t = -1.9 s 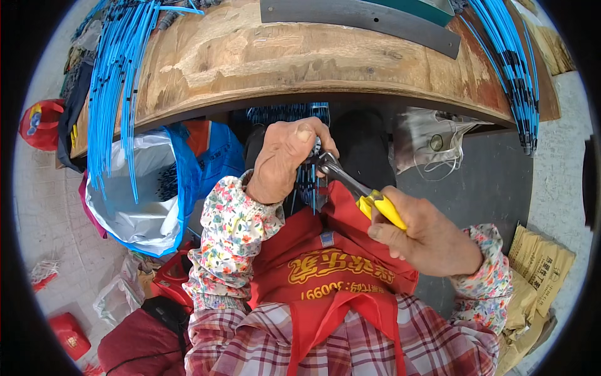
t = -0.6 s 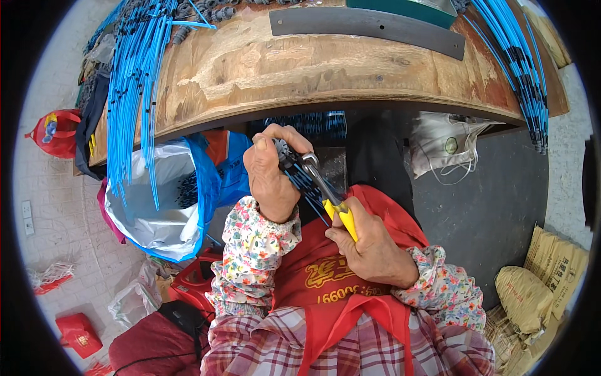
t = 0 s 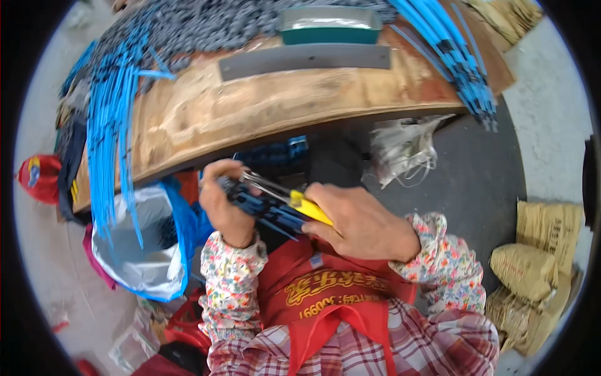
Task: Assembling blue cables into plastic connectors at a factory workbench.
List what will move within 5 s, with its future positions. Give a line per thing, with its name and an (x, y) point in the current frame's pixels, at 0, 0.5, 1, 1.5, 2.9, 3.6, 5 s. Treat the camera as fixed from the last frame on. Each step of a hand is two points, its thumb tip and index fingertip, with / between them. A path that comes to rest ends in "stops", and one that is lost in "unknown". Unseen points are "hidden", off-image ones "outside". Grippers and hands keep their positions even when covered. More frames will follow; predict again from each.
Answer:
yellow-handled pliers: (291, 197) (332, 86) (326, 87) (321, 87) stops
bundle of blue umbrella ribs: (263, 207) (283, 218) (282, 215) (281, 211) (185, 198) (415, 201) (228, 242)
left hand: (203, 181)/(236, 164) (233, 190)/(237, 183) (255, 174)/(253, 172) (258, 176)/(254, 179) (33, 222)/(44, 217) (269, 193)/(289, 196) (241, 242)/(260, 245)
right hand: (310, 225)/(318, 203) (312, 116)/(314, 91) (271, 223)/(272, 206) (241, 296)/(238, 283) (262, 270)/(255, 237) (383, 217)/(403, 185) (297, 273)/(287, 241)

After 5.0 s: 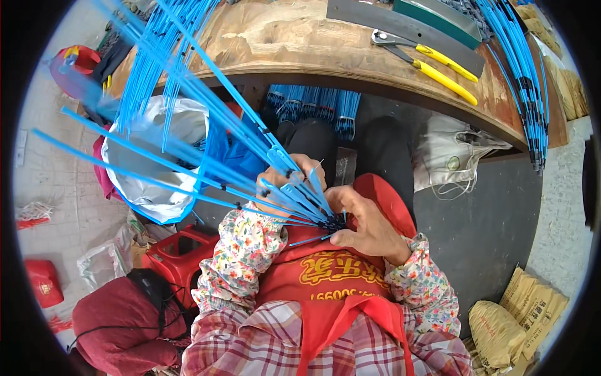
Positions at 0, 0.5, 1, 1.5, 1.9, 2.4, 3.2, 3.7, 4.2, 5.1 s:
bundle of blue umbrella ribs: (268, 174) (289, 177) (294, 182) (297, 191) (305, 176) (327, 157) (316, 140) (296, 153) (290, 183) (283, 193)
gray notched plastic connector: hidden hidden hidden hidden hidden hidden hidden outside (332, 164) (312, 191)
left hand: (282, 179)/(302, 189) (313, 166)/(324, 172) (306, 165)/(312, 168) (305, 201)/(320, 182) (319, 186)/(318, 184) (327, 157)/(326, 163) (322, 155)/(323, 155) (296, 159)/(306, 162) (298, 174)/(311, 184) (306, 193)/(319, 186)
right hand: (335, 231)/(329, 195) (325, 198)/(330, 191) (330, 201)/(336, 198) (322, 210)/(324, 201) (334, 203)/(340, 196) (426, 132)/(417, 138) outside (389, 10)/(393, 9) (339, 191)/(336, 182) (334, 210)/(332, 198)

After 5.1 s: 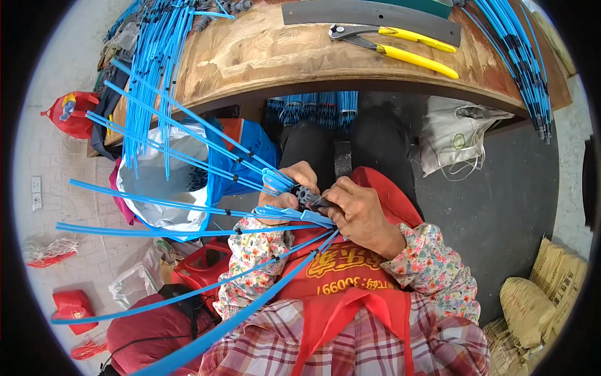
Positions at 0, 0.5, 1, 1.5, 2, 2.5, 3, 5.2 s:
bundle of blue umbrella ribs: (277, 202) (262, 204) (255, 209) (257, 212) (260, 205) (301, 184) (310, 188) (344, 168)
gray notched plastic connector: (305, 196) (293, 194) (282, 197) (288, 199) (290, 197) (325, 182) (329, 184) (346, 185)
left hand: (295, 200)/(309, 190) (283, 201)/(292, 180) (270, 206)/(283, 184) (277, 209)/(282, 190) (274, 204)/(286, 187) (312, 191)/(308, 163) (329, 197)/(314, 168) (360, 198)/(339, 154)
right hand: (332, 210)/(327, 199) (312, 215)/(314, 208) (295, 220)/(302, 213) (296, 216)/(309, 213) (302, 214)/(317, 205) (329, 191)/(327, 178) (331, 194)/(326, 181) (359, 205)/(363, 182)

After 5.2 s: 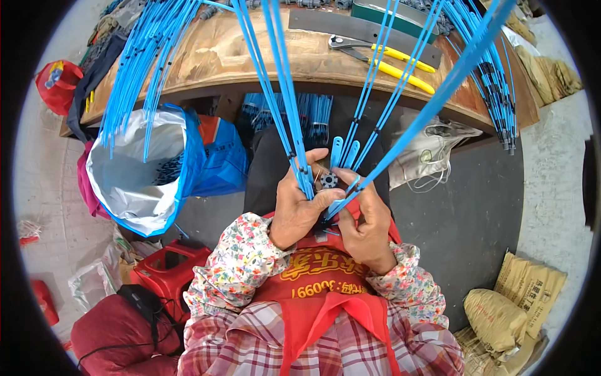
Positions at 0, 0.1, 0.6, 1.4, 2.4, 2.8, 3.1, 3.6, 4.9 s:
bundle of blue umbrella ribs: (329, 164) (333, 169) (344, 164) (360, 169) (368, 171) (414, 192) (419, 208) (416, 210) (348, 120)
gray notched plastic connector: (329, 180) (331, 186) (337, 178) (347, 187) (353, 183) (388, 201) (392, 213) (387, 213) (340, 142)
left hand: (342, 193)/(323, 153) (345, 199)/(324, 158) (324, 214)/(321, 192) (338, 203)/(332, 202) (332, 211)/(335, 194) (369, 229)/(372, 221) (377, 231)/(370, 230) (370, 223)/(363, 223) (329, 177)/(322, 153)
right hand: (341, 200)/(346, 177) (338, 202)/(337, 176) (340, 187)/(338, 168) (350, 192)/(350, 174) (351, 194)/(359, 172) (390, 211)/(392, 187) (396, 227)/(397, 199) (386, 230)/(390, 204) (333, 147)/(343, 133)

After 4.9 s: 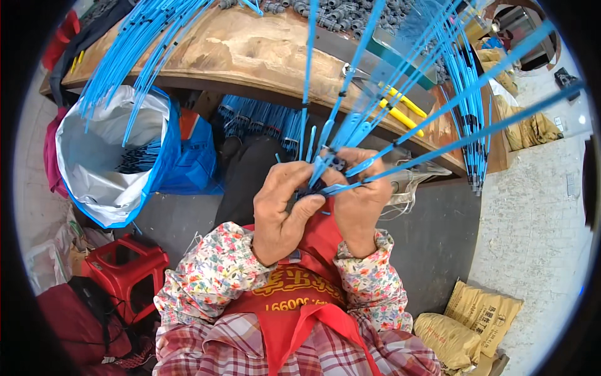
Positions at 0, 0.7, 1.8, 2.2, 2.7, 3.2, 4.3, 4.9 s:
yellow-handled pliers: (387, 97) (387, 97) (387, 97) (387, 97) (381, 95) (411, 138) (314, 258) (332, 216)
bundle of blue umbrella ribs: (347, 146) (294, 132) (340, 173) (326, 167) (212, 150) (235, 144) (269, 187) (264, 156)
gray notched plastic connector: (335, 165) (291, 152) (318, 190) (303, 180) (229, 161) (255, 163) (275, 195) (276, 183)
left hand: (321, 196)/(317, 172) (308, 164)/(303, 153) (323, 205)/(319, 196) (318, 196)/(316, 183) (221, 147)/(246, 161) (257, 177)/(283, 166) (280, 223)/(299, 200) (293, 206)/(298, 183)
right hand: (326, 169)/(340, 157) (310, 202)/(325, 151) (326, 202)/(331, 192) (327, 182)/(332, 179) (395, 110)/(408, 106) (406, 175)/(410, 165) (341, 263)/(305, 284) (331, 257)/(339, 223)

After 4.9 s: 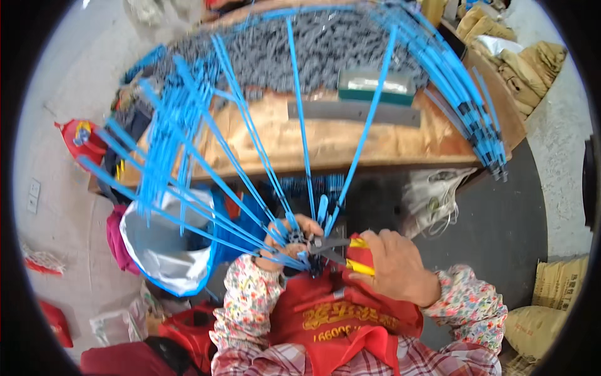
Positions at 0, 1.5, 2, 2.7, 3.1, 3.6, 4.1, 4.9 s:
yellow-handled pliers: (349, 254) (354, 264) (338, 270) (336, 274) (337, 269) (348, 264) (360, 268) (362, 154)
bundle of blue umbrella ribs: (282, 221) (291, 220) (279, 222) (284, 226) (285, 228) (298, 221) (303, 239) (240, 203)
gray notched plastic connector: (297, 239) (304, 235) (296, 232) (297, 235) (299, 235) (309, 231) (312, 247) hidden
left hand: (310, 254)/(318, 234) (312, 249)/(326, 230) (289, 237)/(313, 224) (297, 251)/(314, 235) (296, 247)/(311, 229) (317, 242)/(322, 226) (322, 263)/(327, 242) (270, 212)/(266, 201)
right hand: (351, 288)/(361, 258) (369, 288)/(361, 278) (346, 304)/(357, 281) (351, 278)/(346, 293) (350, 278)/(348, 289) (351, 282)/(358, 277) (370, 288)/(375, 284) (372, 182)/(385, 167)

